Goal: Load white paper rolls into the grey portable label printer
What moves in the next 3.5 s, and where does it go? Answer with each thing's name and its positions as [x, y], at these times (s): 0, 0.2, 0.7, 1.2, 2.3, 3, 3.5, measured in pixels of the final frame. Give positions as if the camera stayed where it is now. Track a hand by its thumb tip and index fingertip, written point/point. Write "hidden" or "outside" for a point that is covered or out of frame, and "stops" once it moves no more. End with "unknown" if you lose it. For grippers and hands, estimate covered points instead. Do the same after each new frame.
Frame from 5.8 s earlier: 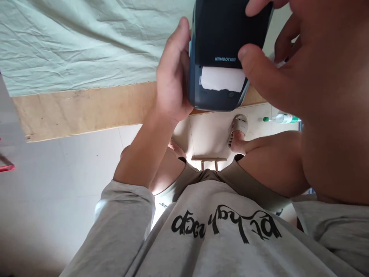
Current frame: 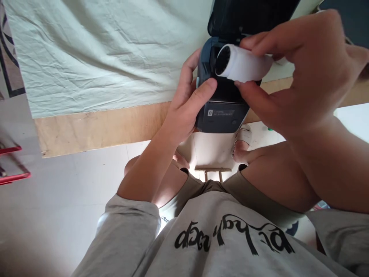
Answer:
grey portable label printer: [226, 88] [225, 87] [230, 83] [233, 86] [226, 83] [228, 81] [231, 84]
thin white paper roll: [243, 64] [232, 81] [231, 89] [230, 117] [223, 112] [221, 108] [235, 83]
left hand: [213, 74]/[218, 54] [207, 74]/[213, 51] [225, 110]/[213, 49] [229, 87]/[224, 67] [216, 79]/[222, 72] [196, 67]/[216, 80] [214, 72]/[229, 71]
right hand: [252, 87]/[250, 58] [245, 97]/[242, 86] unknown

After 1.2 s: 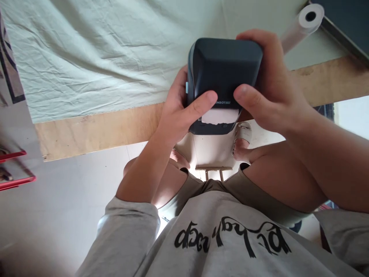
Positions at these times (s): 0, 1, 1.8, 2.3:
thin white paper roll: [220, 116] [214, 111] [212, 107] [224, 82]
left hand: [217, 86]/[211, 66] [204, 79]/[210, 72] [184, 67]/[205, 79] [202, 71]/[218, 70]
right hand: [240, 92]/[243, 39] [228, 102]/[234, 43] unknown

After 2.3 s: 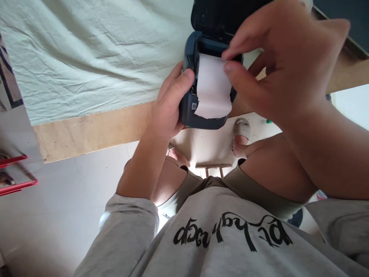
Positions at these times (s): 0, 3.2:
thin white paper roll: [214, 75] [256, 71]
left hand: [191, 66]/[208, 64] [186, 66]/[200, 68]

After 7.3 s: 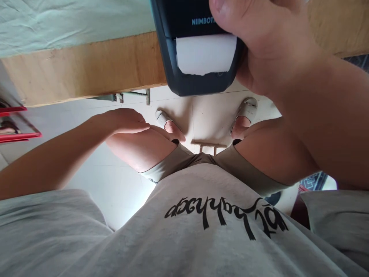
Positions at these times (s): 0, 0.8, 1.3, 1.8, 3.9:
grey portable label printer: [200, 42] [199, 44] [199, 46] [198, 48] [196, 54]
thick white paper roll: [206, 54] [205, 57] [205, 59] [205, 62] [202, 67]
left hand: [151, 126]/[141, 131] [149, 128]/[136, 133] [151, 125]/[136, 131] [142, 130]/[137, 130] [150, 115]/[142, 122]

